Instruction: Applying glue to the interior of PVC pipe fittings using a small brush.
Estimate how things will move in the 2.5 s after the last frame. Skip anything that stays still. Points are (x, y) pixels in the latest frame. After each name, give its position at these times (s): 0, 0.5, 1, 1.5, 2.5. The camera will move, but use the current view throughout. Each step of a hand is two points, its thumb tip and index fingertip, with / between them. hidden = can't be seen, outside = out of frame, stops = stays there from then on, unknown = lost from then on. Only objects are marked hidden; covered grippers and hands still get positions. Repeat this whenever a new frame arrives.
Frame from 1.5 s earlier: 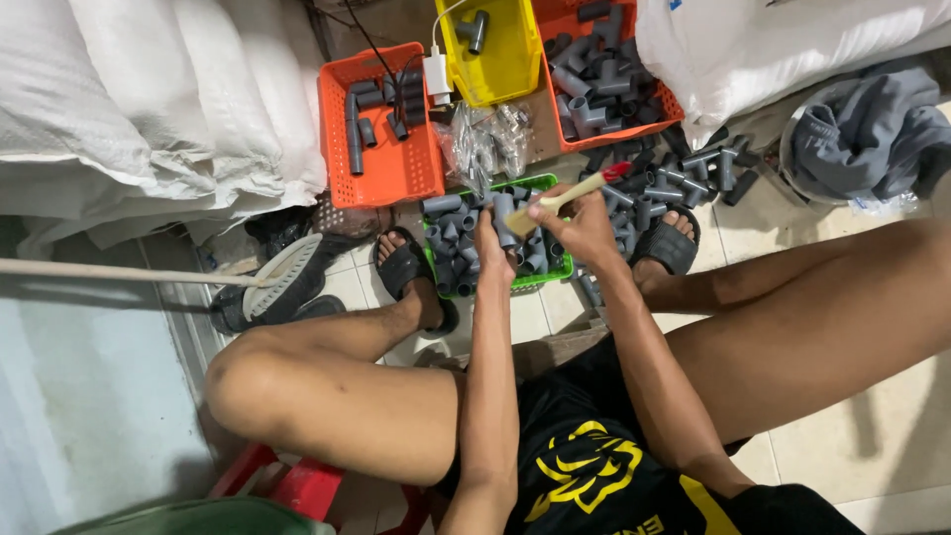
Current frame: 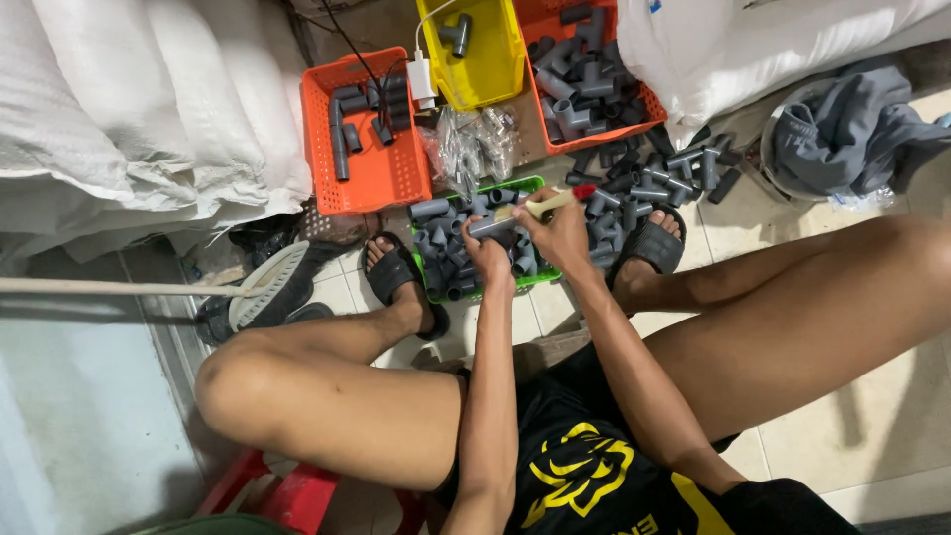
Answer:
left hand: (489, 236)/(486, 214) (479, 234)/(478, 218) (474, 212)/(465, 221) (485, 223)/(485, 232) (480, 219)/(485, 225)
right hand: (516, 208)/(521, 206) (514, 217)/(520, 204) (519, 228)/(523, 213) (519, 221)/(520, 209) (511, 220)/(515, 215)

